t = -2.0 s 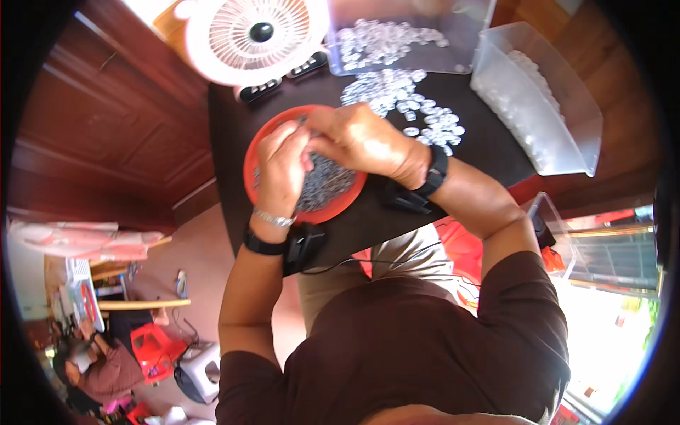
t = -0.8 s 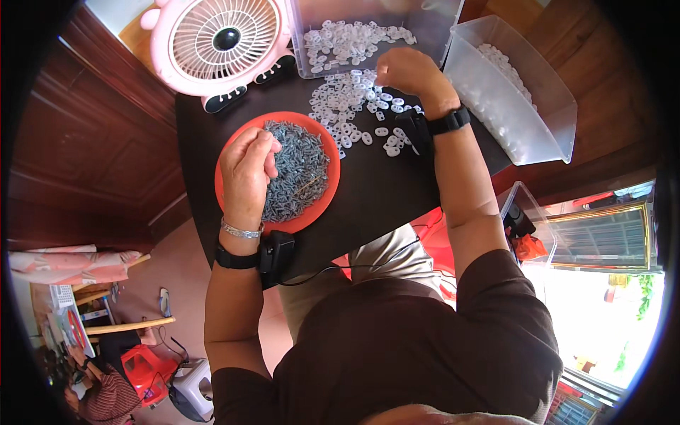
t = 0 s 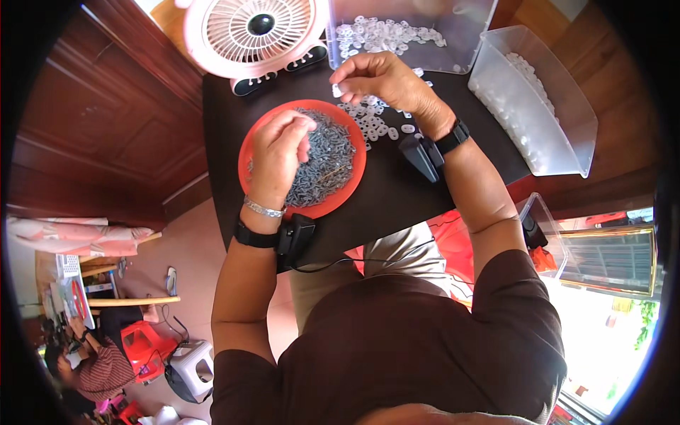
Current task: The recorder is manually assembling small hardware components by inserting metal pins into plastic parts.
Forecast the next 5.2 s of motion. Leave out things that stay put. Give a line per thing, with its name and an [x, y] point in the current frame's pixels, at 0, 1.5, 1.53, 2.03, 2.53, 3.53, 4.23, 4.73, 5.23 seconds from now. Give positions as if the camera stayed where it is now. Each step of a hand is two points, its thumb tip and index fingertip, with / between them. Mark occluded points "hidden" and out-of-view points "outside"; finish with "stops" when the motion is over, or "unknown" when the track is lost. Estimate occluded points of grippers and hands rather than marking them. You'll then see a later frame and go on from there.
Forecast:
white plastic base piece: [337, 90] [304, 120] [305, 120] [300, 121] [291, 115] [293, 116] [308, 122] [310, 125] [298, 120]
left hand: [306, 119]/[315, 132] [295, 115]/[312, 125] [295, 115]/[312, 124] [295, 118]/[303, 131] [287, 113]/[295, 126] [288, 111]/[297, 125] [306, 120]/[311, 133] [308, 125]/[312, 137] [297, 120]/[300, 130]
right hand: [345, 87]/[336, 84] [312, 129]/[303, 114] [313, 129]/[302, 115] [312, 121]/[298, 109] [324, 152]/[321, 145] [308, 126]/[318, 127] [312, 108]/[311, 115] [310, 114]/[318, 118] [321, 84]/[334, 95]

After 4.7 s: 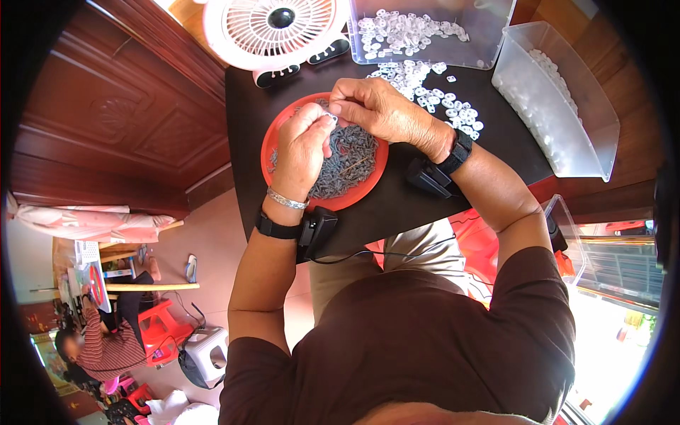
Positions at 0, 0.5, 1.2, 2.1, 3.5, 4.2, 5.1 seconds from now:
white oval two-hole plastic cap: hidden hidden hidden [391, 66] [339, 102] [338, 104] [328, 107]
left hand: [330, 118]/[335, 129] [319, 113]/[322, 122] unknown
right hand: [332, 107]/[340, 111] [343, 77]/[356, 88] [407, 85]/[408, 78] [398, 71]/[395, 66] [343, 103]/[331, 97] [343, 101]/[334, 99] [335, 123]/[324, 108]

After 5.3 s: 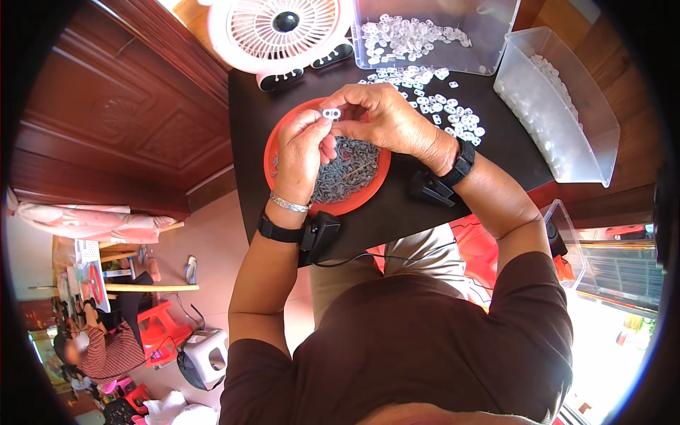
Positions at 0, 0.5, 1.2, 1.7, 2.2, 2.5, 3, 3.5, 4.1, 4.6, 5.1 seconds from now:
white plastic base piece: [453, 84] [453, 84] [453, 84] [453, 84] [453, 84] [453, 84] [450, 87] [399, 76] [326, 118] stops
left hand: [325, 115]/[336, 122] [329, 114]/[341, 120] [323, 119]/[340, 130] [313, 114]/[327, 129] [319, 116]/[331, 131] [325, 116]/[336, 130] [325, 114]/[337, 129] [327, 114]/[339, 128] [329, 117]/[337, 129] [315, 115]/[323, 131] [317, 116]/[322, 132]
right hand: [338, 131]/[327, 110] [333, 138]/[322, 109] [337, 134]/[333, 120] [339, 111]/[341, 97] [458, 19]/[466, 11] [449, 66]/[451, 61] [450, 86]/[454, 83] [401, 73]/[402, 73] [338, 116]/[329, 113] [393, 97]/[390, 92] [393, 107]/[388, 106]

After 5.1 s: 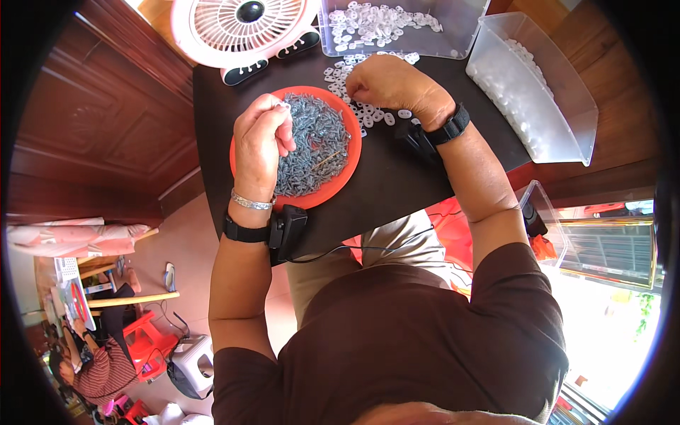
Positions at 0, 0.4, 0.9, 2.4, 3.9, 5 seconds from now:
white plastic base piece: [284, 105] [286, 108] [304, 111] [310, 118] [281, 104] [277, 107]
small gray metal pin: hidden hidden [325, 88] [308, 112] [281, 97] [284, 96]
left hand: [281, 106]/[288, 122] [282, 108]/[288, 123] [304, 111]/[311, 127] [309, 117]/[313, 130] [280, 103]/[287, 120] [283, 101]/[287, 120]
right hand: [361, 94]/[356, 93] [354, 96]/[355, 94] [329, 80]/[319, 79] [304, 107]/[318, 115] [372, 116]/[371, 105] [391, 109]/[393, 100]

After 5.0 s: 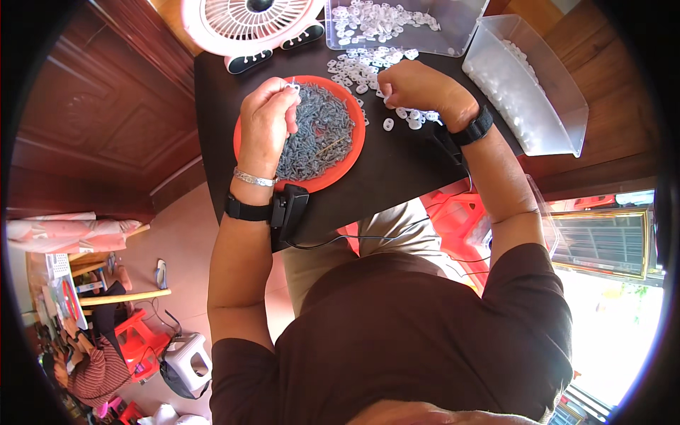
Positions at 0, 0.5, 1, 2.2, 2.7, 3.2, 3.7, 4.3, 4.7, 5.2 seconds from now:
white plastic base piece: [294, 88] [296, 88] [294, 89] [297, 91] [297, 90] [304, 99] stops
white oval two-hole plastic cap: [388, 124] [388, 124] [385, 121] [305, 95] [307, 86] [307, 83] [304, 92] stops
left hand: [292, 87]/[296, 107] [294, 90]/[298, 107] [293, 89]/[298, 105] [292, 91]/[304, 102] [293, 90]/[301, 105] [302, 99]/[306, 113] [302, 99]/[312, 108] [299, 90]/[310, 103] [295, 90]/[309, 105] [294, 89]/[310, 107]
right hand: [391, 102]/[393, 94] [388, 87]/[389, 81] [392, 125]/[387, 115] [311, 98]/[297, 93] [315, 84]/[308, 86] [316, 80]/[307, 80] [313, 97]/[305, 90] [311, 114]/[307, 95] [307, 114]/[305, 90] [304, 113]/[303, 93]

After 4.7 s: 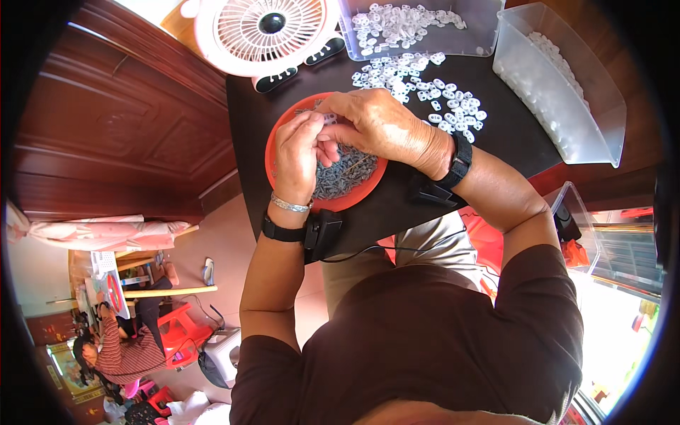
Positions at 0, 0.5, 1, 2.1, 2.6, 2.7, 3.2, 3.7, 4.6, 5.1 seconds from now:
white plastic base piece: hidden hidden hidden hidden hidden [412, 87] [313, 108] [314, 109] [311, 111] [301, 109]
left hand: [315, 111]/[332, 124] [311, 113]/[330, 128] [308, 112]/[324, 122] [315, 106]/[326, 121] [316, 105]/[326, 122] [317, 105]/[327, 122] [309, 106]/[330, 116] [303, 109]/[317, 116] [309, 111]/[315, 120] [297, 110]/[305, 116]
right hand: [328, 135]/[324, 111] [324, 135]/[320, 115] [325, 129]/[320, 107] [423, 93]/[427, 89] [419, 88]/[419, 87] [416, 88]/[417, 85] [323, 109]/[321, 101] [317, 122]/[316, 106] [322, 123]/[316, 107] [339, 155]/[332, 149]

